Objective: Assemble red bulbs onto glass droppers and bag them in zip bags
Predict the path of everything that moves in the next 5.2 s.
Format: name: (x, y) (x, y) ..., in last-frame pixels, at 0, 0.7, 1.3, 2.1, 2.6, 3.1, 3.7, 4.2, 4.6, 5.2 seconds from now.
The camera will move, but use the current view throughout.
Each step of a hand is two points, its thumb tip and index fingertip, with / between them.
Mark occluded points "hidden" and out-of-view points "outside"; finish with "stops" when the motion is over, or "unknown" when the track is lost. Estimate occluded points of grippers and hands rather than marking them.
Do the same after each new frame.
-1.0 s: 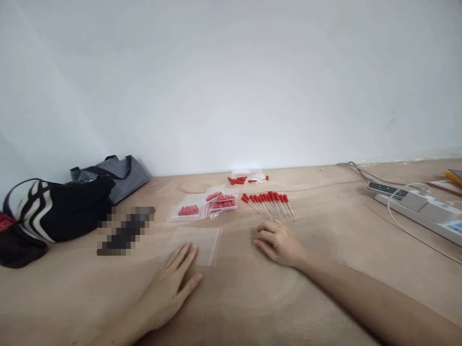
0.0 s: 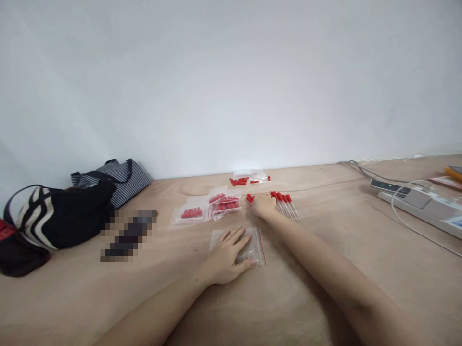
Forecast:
clear zip bag: (239, 247) (239, 246) (239, 246) (244, 244) (252, 246) stops
glass dropper with red bulb: hidden (285, 222) (277, 226) (253, 248) (248, 253) (248, 253) (248, 253) (249, 251) (248, 249) (247, 248)
glass dropper with red bulb: (293, 208) (293, 208) (293, 208) (293, 208) (293, 208) (290, 204) (287, 200) (281, 231) (263, 244) (248, 252)
left hand: (255, 263)/(251, 235) (256, 260)/(253, 235) (256, 260)/(253, 234) (245, 260)/(247, 243) (250, 262)/(255, 241) (247, 264)/(250, 243) (245, 259)/(250, 244) (243, 263)/(249, 243) stops
right hand: (251, 202)/(255, 203) (284, 216)/(292, 206) (279, 218)/(285, 213) (266, 244)/(260, 244) (264, 245)/(264, 251) (279, 202)/(281, 204) (282, 201)/(285, 198) (281, 223)/(285, 223) (271, 246)/(276, 242) (275, 223)/(278, 222)

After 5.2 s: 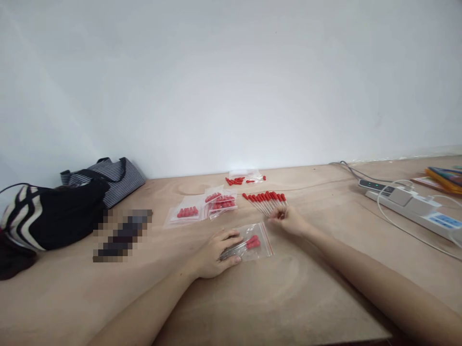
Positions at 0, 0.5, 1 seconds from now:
glass dropper with red bulb: (286, 205) (283, 202) (284, 216)
right hand: (269, 221)/(273, 221) (274, 198)/(276, 193) (284, 205)/(289, 201)

